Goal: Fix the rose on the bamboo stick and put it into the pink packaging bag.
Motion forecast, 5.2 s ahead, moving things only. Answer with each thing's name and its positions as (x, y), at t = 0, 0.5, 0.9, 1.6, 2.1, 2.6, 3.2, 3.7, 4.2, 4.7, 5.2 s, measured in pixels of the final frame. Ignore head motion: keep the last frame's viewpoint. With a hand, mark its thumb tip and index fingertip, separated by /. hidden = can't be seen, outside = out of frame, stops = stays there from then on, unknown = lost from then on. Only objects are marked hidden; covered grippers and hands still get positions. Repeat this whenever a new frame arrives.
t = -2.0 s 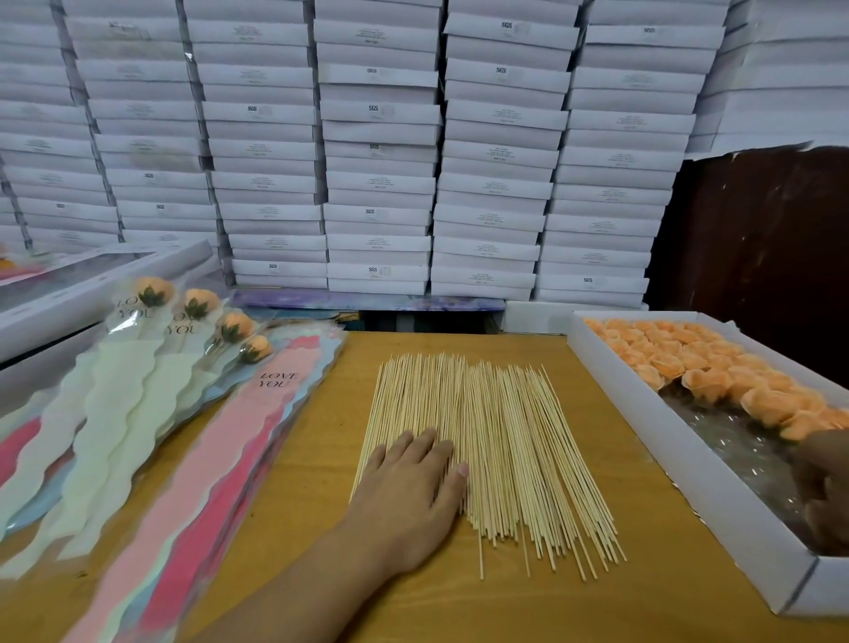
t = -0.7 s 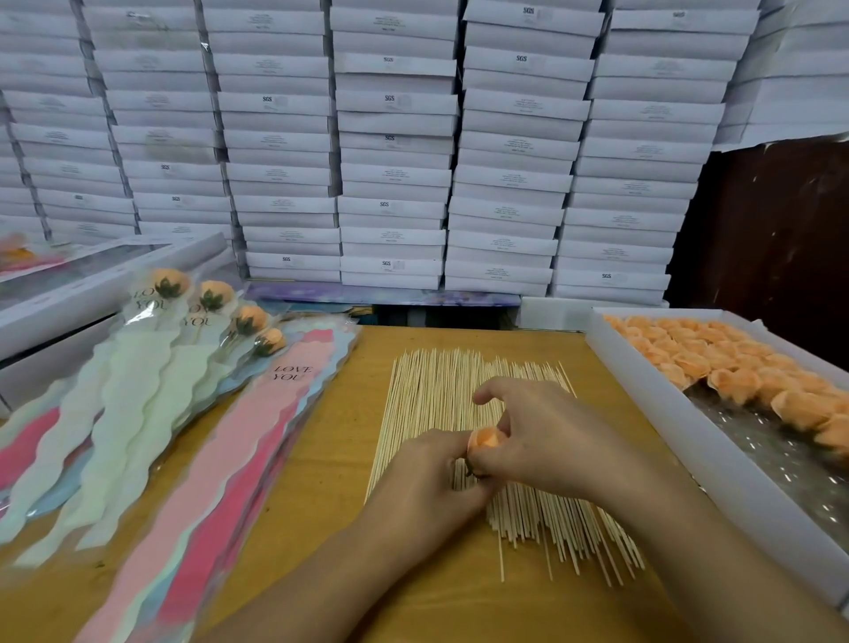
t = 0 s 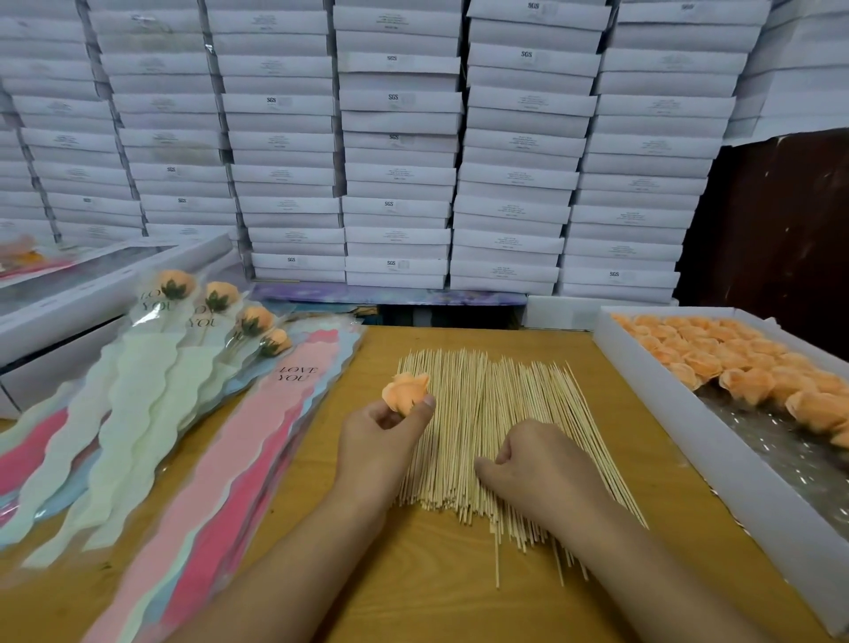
orange rose head: (407, 395) (410, 397) (406, 396) (360, 374) (348, 371) (350, 370) (349, 371) (350, 372) (337, 369) stops
bamboo stick: hidden hidden (526, 442) (545, 418) (536, 444) (536, 447) (535, 445) (537, 449) (526, 434) (528, 436) (528, 443)
left hand: (429, 393)/(425, 406) (431, 394)/(429, 408) (428, 395)/(428, 409) (385, 377)/(397, 381) (371, 369)/(378, 373) (370, 367)/(377, 370) (369, 367)/(376, 369) (372, 368)/(378, 371) (359, 367)/(367, 369) stops
right hand: (473, 457)/(512, 482) (497, 463)/(529, 474) (520, 449)/(540, 473) (618, 483)/(609, 478) (627, 489)/(616, 494) (627, 488)/(627, 503) (629, 488)/(626, 503) (621, 491)/(615, 501) (596, 466)/(603, 476) (594, 460)/(599, 483) (590, 468)/(597, 490)

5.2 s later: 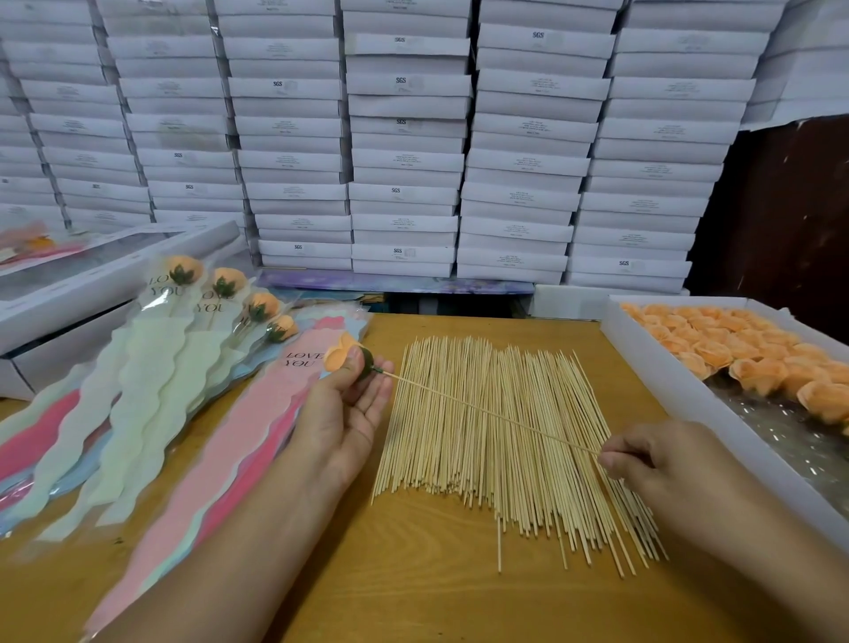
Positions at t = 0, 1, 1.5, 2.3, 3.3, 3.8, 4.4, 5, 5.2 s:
orange rose head: (348, 355) (392, 360) (419, 377) (572, 277) (569, 277) (564, 279) (552, 284) (538, 309) (533, 320)
bamboo stick: (533, 430) (523, 485) (513, 502) (579, 451) (579, 453) (578, 455) (577, 457) (578, 469) (580, 472)
pink packaging bag: (228, 444) (228, 444) (228, 444) (232, 444) (213, 448) (206, 429) (350, 417) (524, 556) (531, 553)
left hand: (368, 356)/(377, 355) (411, 363)/(423, 371) (437, 376)/(448, 389) (291, 379)/(278, 388) (246, 406)/(222, 411) (220, 377)/(216, 387) (355, 355)/(360, 354) (512, 567)/(511, 534) (523, 532)/(530, 525)
right hand: (595, 455)/(602, 477) (556, 528)/(546, 520) (534, 563)/(521, 541) (569, 458)/(551, 441) (571, 453)/(551, 435) (571, 454)/(551, 437) (569, 457)/(546, 440) (566, 465)/(539, 444) (566, 465)/(539, 450)

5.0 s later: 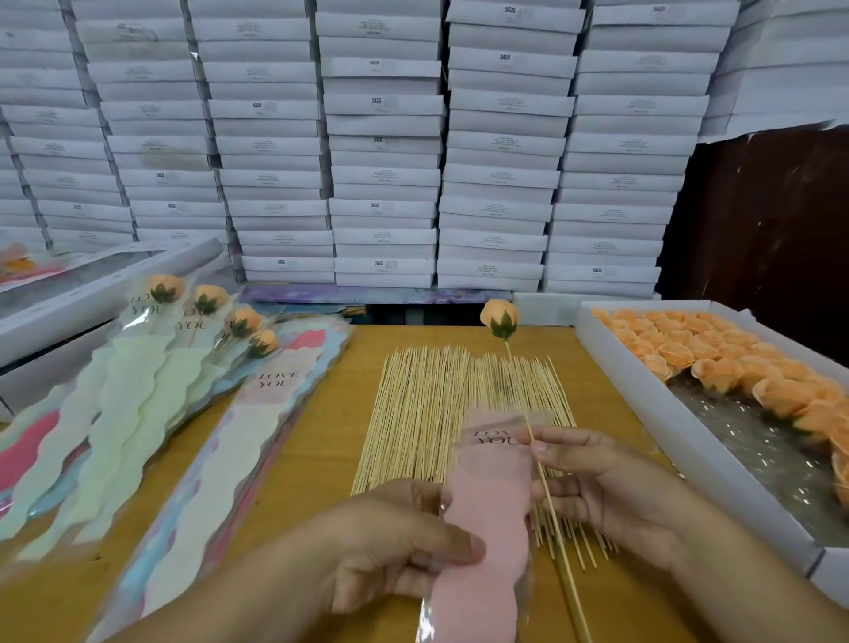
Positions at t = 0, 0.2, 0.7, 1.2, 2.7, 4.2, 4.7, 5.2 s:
orange rose head: (500, 318) (496, 329) (424, 333) (497, 298) (541, 182) (492, 248) (488, 289) (486, 317)
bamboo stick: (540, 468) (542, 471) (503, 480) (531, 456) (529, 324) (481, 399) (469, 452) (478, 485)
pink packaging bag: (483, 550) (488, 547) (474, 550) (478, 561) (442, 570) (455, 570) (449, 574) (456, 573)
left hand: (479, 564)/(481, 534) (487, 530)/(497, 523) (442, 416)/(446, 409) (468, 445)/(474, 457) (479, 479)/(456, 464) (478, 465)/(468, 445) (473, 460)/(466, 436) (480, 471)/(465, 444)
right hand: (528, 464)/(506, 445) (528, 465)/(506, 452) (500, 512)/(480, 496) (523, 464)/(505, 450) (520, 317)/(517, 310) (473, 344)/(469, 348) (467, 374)/(462, 382) (473, 350)/(469, 361)

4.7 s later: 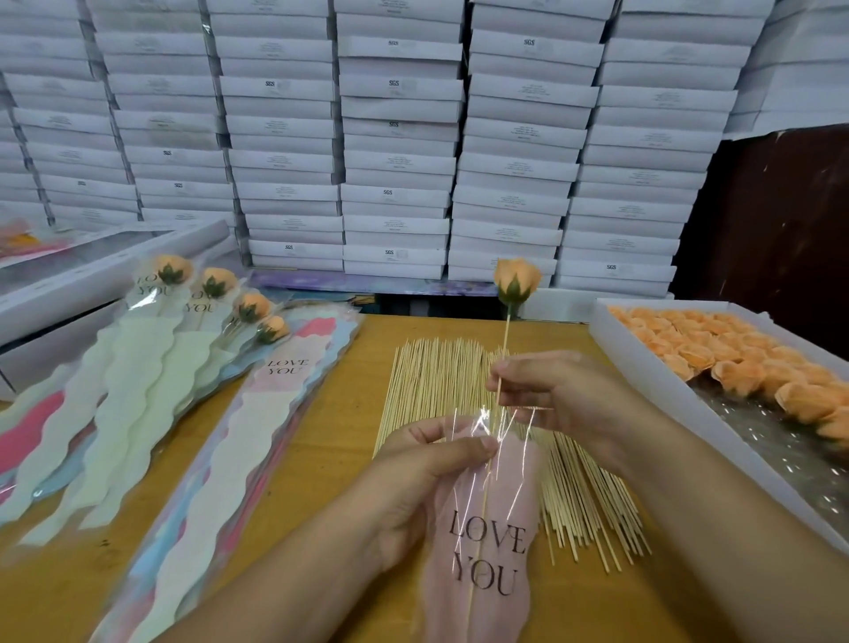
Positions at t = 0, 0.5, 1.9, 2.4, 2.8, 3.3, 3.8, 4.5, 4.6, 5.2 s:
orange rose head: (516, 281) (512, 310) (481, 406) (476, 415) (475, 435) (472, 459) (469, 473) (453, 454) (448, 446) (493, 378)
bamboo stick: (491, 448) (500, 483) (483, 558) (474, 561) (469, 569) (460, 575) (452, 581) (453, 575) (458, 569) (500, 510)
pink packaging bag: (482, 577) (493, 577) (477, 578) (474, 577) (467, 576) (460, 575) (455, 574) (454, 562) (457, 556) (500, 524)
left hand: (498, 458)/(487, 432) (506, 469)/(487, 440) (492, 451)/(475, 452) (483, 434)/(473, 429) (484, 426)/(459, 415) (477, 431)/(455, 414) (478, 432)/(458, 411) (453, 413)/(444, 397) (447, 404)/(439, 391) (471, 410)/(473, 408)
right hand: (491, 368)/(485, 376) (497, 343)/(492, 355) (483, 385)/(477, 378) (484, 380)/(464, 389) (479, 366)/(457, 389) (473, 362)/(454, 392) (462, 370)/(447, 400) (485, 384)/(492, 370) (465, 436)/(470, 428) (483, 445)/(472, 443)

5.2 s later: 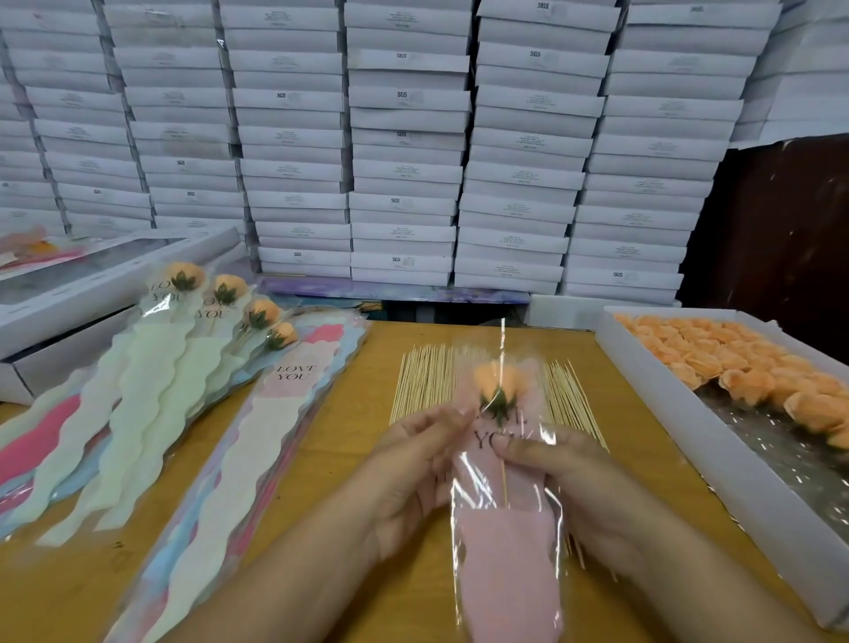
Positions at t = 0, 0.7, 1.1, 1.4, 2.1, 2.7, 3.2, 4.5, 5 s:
orange rose head: (500, 386) (516, 336) (532, 325) (540, 320) (546, 286) (551, 276) (541, 263) (139, 253) (142, 264)
bamboo stick: (507, 517) (508, 467) (523, 454) (527, 448) (528, 417) (533, 404) (528, 392) (139, 354) (122, 369)
pink packaging bag: (507, 530) (507, 493) (520, 481) (525, 475) (526, 449) (527, 437) (522, 425) (148, 364) (134, 375)
left hand: (478, 417)/(480, 415) (522, 490)/(519, 471) (532, 519)/(532, 493) (531, 539)/(538, 512) (534, 529)/(534, 510) (529, 530)/(532, 508) (535, 535)/(535, 515) (141, 415)/(149, 407) unknown
right hand: (490, 452)/(478, 450) (505, 435)/(493, 430) (513, 429)/(508, 431) (519, 420)/(514, 422) (517, 424)/(510, 419) (518, 426)/(515, 424) (514, 430)/(506, 419) (533, 421)/(512, 411) (532, 424)/(511, 413)

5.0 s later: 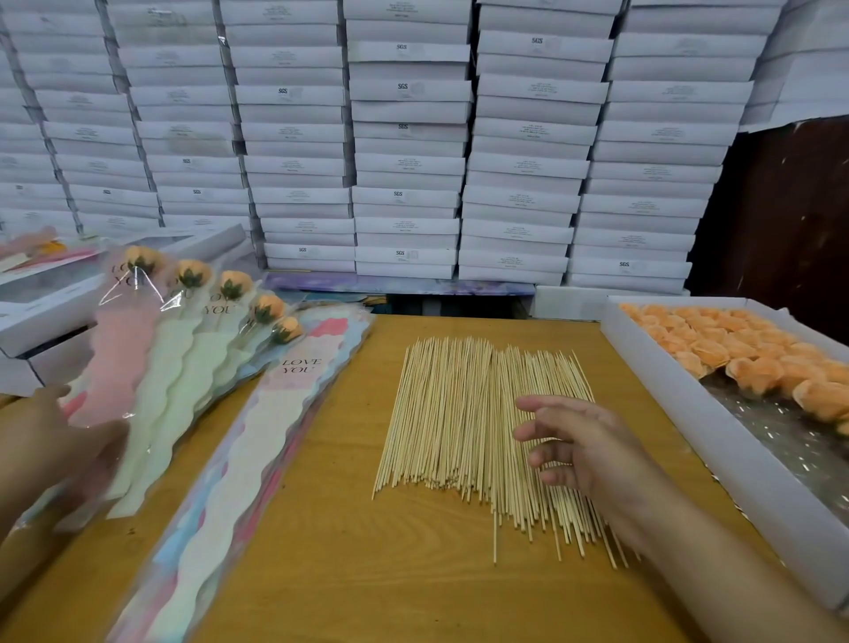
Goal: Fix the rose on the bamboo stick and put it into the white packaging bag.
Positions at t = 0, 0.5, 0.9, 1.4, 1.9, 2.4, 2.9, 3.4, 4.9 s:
bamboo stick: (132, 365) (113, 382) stops
pink packaging bag: (134, 366) (114, 380) stops
right hand: (532, 413)/(511, 403) (533, 416)/(512, 404) (537, 416)/(518, 405) (571, 405)/(556, 388) unknown

